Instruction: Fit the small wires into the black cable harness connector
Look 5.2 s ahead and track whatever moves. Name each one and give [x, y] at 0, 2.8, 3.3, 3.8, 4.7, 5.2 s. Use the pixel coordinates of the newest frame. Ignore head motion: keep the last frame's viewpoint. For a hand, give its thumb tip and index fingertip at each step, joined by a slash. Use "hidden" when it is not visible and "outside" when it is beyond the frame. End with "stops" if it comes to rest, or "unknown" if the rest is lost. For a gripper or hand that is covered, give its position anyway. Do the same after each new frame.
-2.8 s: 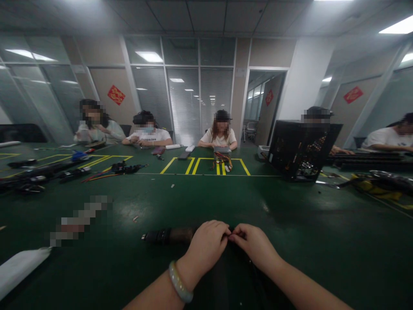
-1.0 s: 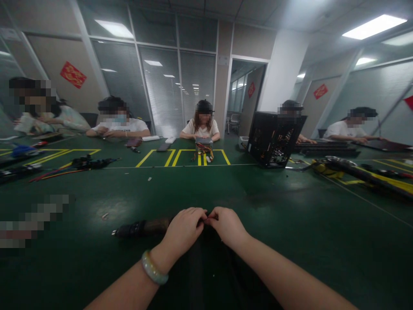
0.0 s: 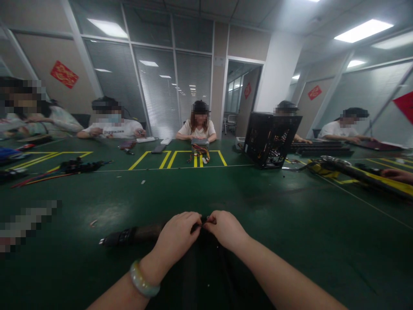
left hand: [197, 227]/[200, 226] [211, 242]/[216, 219] [212, 241]/[216, 219] [218, 257]/[219, 210] [204, 233]/[206, 218] [202, 236]/[202, 215]

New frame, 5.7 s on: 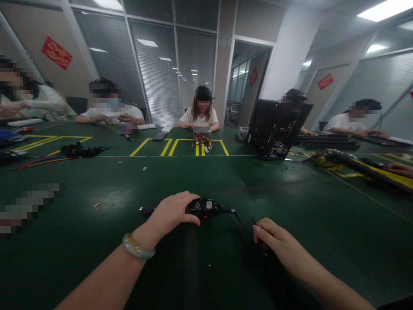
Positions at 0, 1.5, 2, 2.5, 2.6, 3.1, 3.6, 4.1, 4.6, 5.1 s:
black cable harness with cylindrical connector: [188, 208] [184, 213] [183, 213] [180, 219] [179, 220] [173, 221] [166, 222] stops
left hand: [200, 223]/[199, 200] [194, 221]/[193, 208] [200, 221]/[199, 209] [211, 228]/[213, 213] [213, 227]/[218, 215] [212, 225]/[212, 222] [208, 221]/[207, 220] stops
right hand: [255, 225]/[256, 242] [246, 226]/[243, 214] [251, 253]/[253, 245] [245, 243]/[246, 238] [244, 241]/[244, 239] [232, 237]/[227, 235] [219, 232]/[215, 230] [218, 218]/[218, 218] [216, 224]/[216, 224] [218, 222]/[217, 222]

